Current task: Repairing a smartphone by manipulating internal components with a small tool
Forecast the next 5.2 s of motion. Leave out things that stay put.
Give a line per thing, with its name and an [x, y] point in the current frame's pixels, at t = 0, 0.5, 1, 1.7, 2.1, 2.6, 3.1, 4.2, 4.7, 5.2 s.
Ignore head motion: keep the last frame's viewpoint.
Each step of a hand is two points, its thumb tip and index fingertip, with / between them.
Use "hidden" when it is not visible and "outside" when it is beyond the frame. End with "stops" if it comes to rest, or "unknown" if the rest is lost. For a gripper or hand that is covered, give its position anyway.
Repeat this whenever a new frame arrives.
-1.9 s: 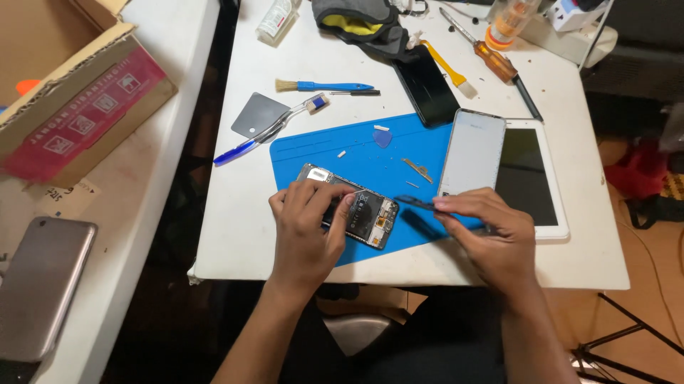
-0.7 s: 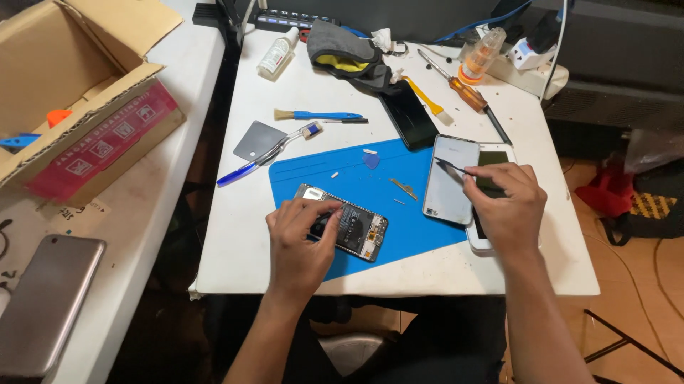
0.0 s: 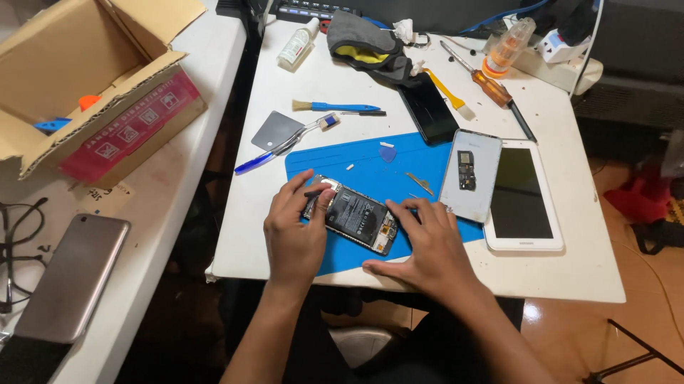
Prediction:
opened smartphone with exposed battery: [351, 214] [361, 215] [365, 227] [367, 226] [368, 226] [369, 224] stops
small black precision screwdriver: [314, 193] [295, 192] [298, 191] [308, 192] [307, 193] [314, 190] [314, 191] [308, 192] [320, 197] [323, 200]
left hand: [330, 190]/[327, 185] [308, 189]/[315, 184] [316, 192]/[318, 192] [327, 200]/[320, 190] [322, 196]/[319, 188] [328, 199]/[316, 171] [326, 197]/[320, 170] [315, 198]/[317, 183] [321, 206]/[328, 188] [325, 208]/[333, 193]
right hand: [369, 263]/[389, 205] [386, 254]/[395, 202] [379, 254]/[390, 207] [401, 263]/[418, 200] [401, 258]/[448, 201] [400, 257]/[438, 205] [398, 257]/[417, 215] [379, 250]/[378, 239] [351, 246]/[346, 228] [352, 247]/[349, 226]

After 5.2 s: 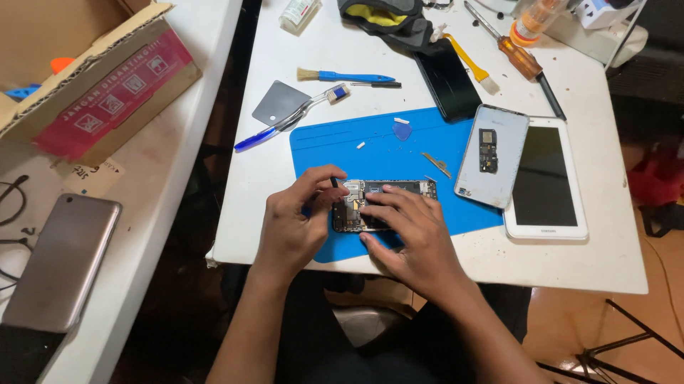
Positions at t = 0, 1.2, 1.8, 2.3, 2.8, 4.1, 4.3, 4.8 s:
small black precision screwdriver: [335, 183] [340, 192] [333, 196] [343, 199] [347, 197] [332, 196] [339, 204] [344, 196]
left hand: [336, 192]/[346, 176] [345, 199]/[349, 192] [346, 200]/[344, 203] [334, 199]/[320, 175] [351, 204]/[350, 174] [344, 201]/[346, 188] [345, 202]/[344, 200] [353, 203]/[346, 182]
right hand: [364, 234]/[361, 212] [364, 235]/[361, 217] [339, 194]/[336, 187] [348, 186]/[345, 170] [345, 193]/[347, 182] [338, 197]/[330, 185] [336, 202]/[335, 182] [348, 183]/[329, 173]

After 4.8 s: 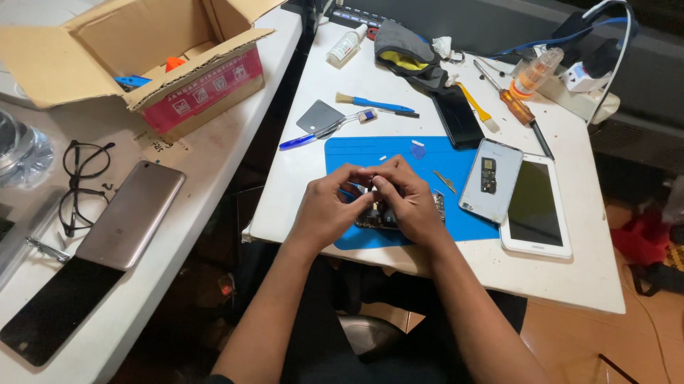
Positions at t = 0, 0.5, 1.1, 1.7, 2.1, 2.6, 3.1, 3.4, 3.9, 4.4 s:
small black precision screwdriver: [370, 189] [361, 178] [354, 173] [354, 176] [358, 179] stops
left hand: [377, 195]/[373, 178] [367, 184]/[364, 179] [361, 181]/[360, 170] [360, 182]/[358, 172] [363, 183]/[362, 174] [370, 189]/[376, 178] [368, 189]/[376, 171] [368, 185]/[378, 161] [364, 186]/[372, 168] [367, 188]/[372, 173]
right hand: [376, 177]/[361, 168] [388, 180]/[377, 159] [387, 178]/[376, 165] [382, 181]/[373, 176] [381, 181]/[371, 178] [383, 180]/[374, 176] [380, 181]/[370, 178] [385, 181]/[375, 177] stops

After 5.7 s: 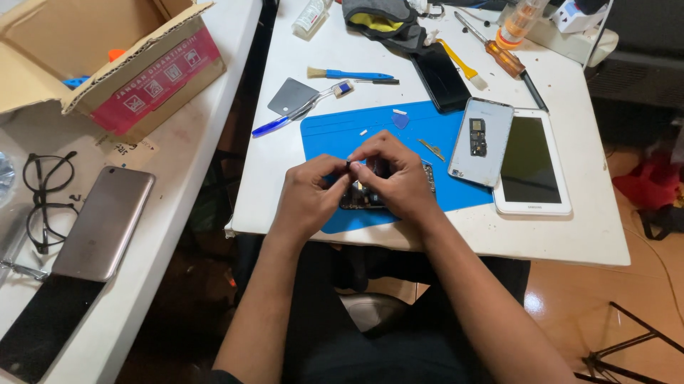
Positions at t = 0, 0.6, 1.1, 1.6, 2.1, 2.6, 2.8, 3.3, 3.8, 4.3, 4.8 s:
small black precision screwdriver: [348, 170] [350, 174] [346, 175] [333, 153] [324, 150] [321, 148] [320, 148] [322, 145] [324, 147] [336, 154] [341, 171]
left hand: [350, 175]/[355, 171] [355, 174]/[356, 174] [350, 178]/[351, 170] [341, 160]/[337, 149] [330, 153]/[331, 142] [325, 152]/[329, 141] [325, 153]/[328, 139] [327, 150]/[329, 132] [330, 152]/[328, 140] [334, 161]/[343, 145] [342, 167]/[352, 167]
right hand: [351, 163]/[350, 158] [351, 165]/[342, 144] [349, 167]/[336, 141] [378, 147]/[357, 124] [363, 160]/[350, 158] [374, 169]/[356, 169] [381, 161]/[360, 162] [380, 154]/[362, 159] [376, 162]/[360, 165] [372, 165]/[357, 167] [339, 160]/[342, 151]

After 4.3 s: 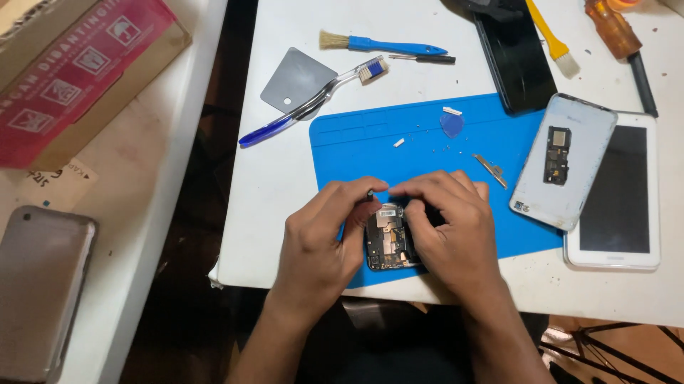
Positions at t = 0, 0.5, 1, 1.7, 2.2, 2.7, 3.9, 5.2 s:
small black precision screwdriver: [370, 197] [375, 219] [365, 207] [371, 217] [379, 214] [373, 213] [368, 201] [363, 212]
left hand: [366, 203]/[383, 186] [377, 213]/[392, 215] [372, 210]/[373, 213] [379, 216]/[384, 214] [383, 219]/[379, 219] [371, 217]/[378, 208] [374, 210]/[374, 198] [364, 211]/[369, 203]
right hand: [414, 199]/[393, 197] [376, 212]/[384, 206] [375, 205]/[371, 192] [369, 222]/[372, 199] [374, 216]/[384, 201] [373, 220]/[377, 200] [409, 199]/[384, 183] [406, 191]/[382, 189]

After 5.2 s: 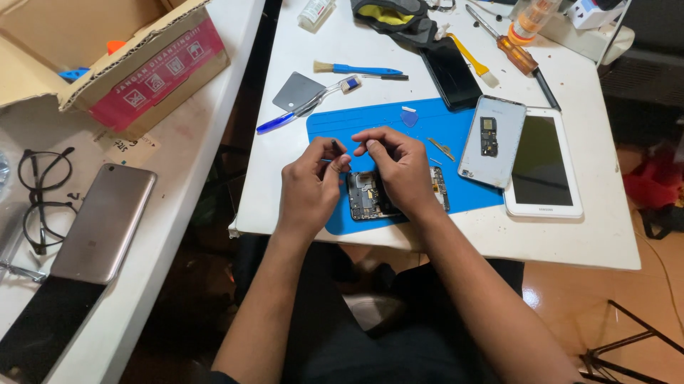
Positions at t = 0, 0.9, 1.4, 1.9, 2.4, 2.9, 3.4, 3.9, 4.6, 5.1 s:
small black precision screwdriver: [342, 157] [355, 157] [355, 156] [354, 157] [354, 158] [341, 147] [336, 149] [333, 144] [334, 156] [337, 171]
left hand: [342, 155]/[346, 151] [354, 159]/[359, 157] [357, 165]/[356, 156] [351, 165]/[357, 155] [354, 166]/[359, 155] [346, 157]/[344, 147] [342, 159]/[337, 138] [341, 157]/[326, 121] [344, 162]/[342, 141] [347, 175]/[349, 171]
right hand: [370, 139]/[353, 136] [347, 156]/[353, 139] [349, 156]/[350, 134] [358, 145]/[351, 131] [356, 148]/[348, 135] [371, 140]/[356, 126] [359, 171]/[359, 172] [364, 179]/[361, 175] [357, 214]/[358, 168] [356, 213]/[357, 166]

